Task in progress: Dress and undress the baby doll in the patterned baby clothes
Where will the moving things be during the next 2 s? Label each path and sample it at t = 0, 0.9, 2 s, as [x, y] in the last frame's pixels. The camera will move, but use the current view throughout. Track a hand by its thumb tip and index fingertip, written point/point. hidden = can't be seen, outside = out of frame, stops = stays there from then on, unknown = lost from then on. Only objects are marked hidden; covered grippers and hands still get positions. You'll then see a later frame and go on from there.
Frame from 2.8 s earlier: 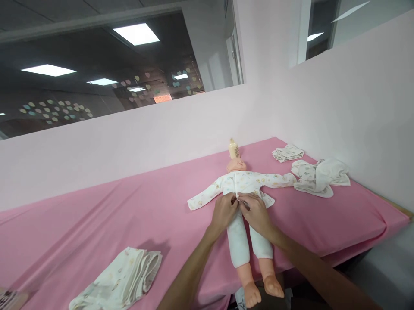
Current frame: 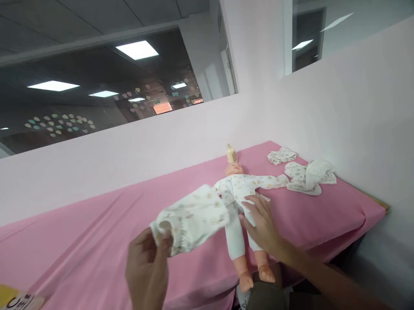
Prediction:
patterned white baby pants: [191, 220] [232, 261] outside
left hand: [168, 231]/[160, 227] [212, 234]/[220, 219] [244, 249]/[231, 246]
right hand: [245, 214]/[242, 204] [249, 248]/[258, 247] [253, 275]/[262, 267]

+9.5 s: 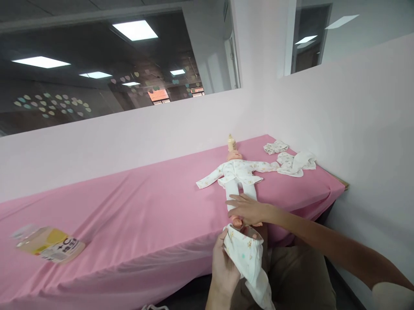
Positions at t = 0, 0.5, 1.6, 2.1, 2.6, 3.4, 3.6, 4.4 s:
patterned white baby pants: [247, 258] [240, 243] [237, 240] [239, 236] [242, 228] [248, 228] [244, 227] [242, 215]
left hand: [233, 228]/[238, 220] [220, 210]/[225, 205] [229, 207]/[233, 204] [237, 217]/[237, 208] [229, 222]/[222, 213] [243, 212]/[238, 198] [252, 205]/[248, 200] [228, 188]/[232, 181]
right hand: [241, 218]/[231, 220] [233, 209]/[227, 214] [233, 219]/[232, 215] [235, 216]/[240, 215] [235, 199]/[232, 199] [265, 232]/[265, 230] [255, 253]/[256, 243] [265, 231]/[263, 225]

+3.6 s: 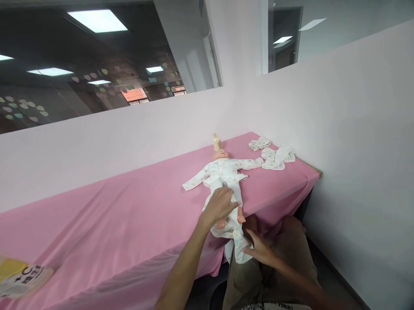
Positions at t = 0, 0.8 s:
patterned white baby pants: [233, 224] [229, 213]
left hand: [238, 201]/[235, 197] [214, 188]/[219, 180]
right hand: [245, 246]/[246, 238] [250, 225]/[249, 219]

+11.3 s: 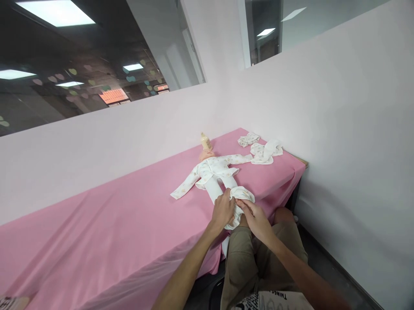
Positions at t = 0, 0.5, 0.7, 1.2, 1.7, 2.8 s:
patterned white baby pants: [240, 204] [242, 205] [242, 203] [236, 206] [233, 206] [229, 203]
left hand: [232, 197]/[235, 196] [237, 213]/[238, 196] [236, 211]/[237, 194] [229, 197]/[233, 193] [221, 208]/[222, 202] [211, 196]/[212, 199]
right hand: [241, 205]/[235, 202] [246, 207]/[250, 193] [243, 206]/[242, 195] [242, 200]/[236, 184] [247, 195]/[243, 190] unknown

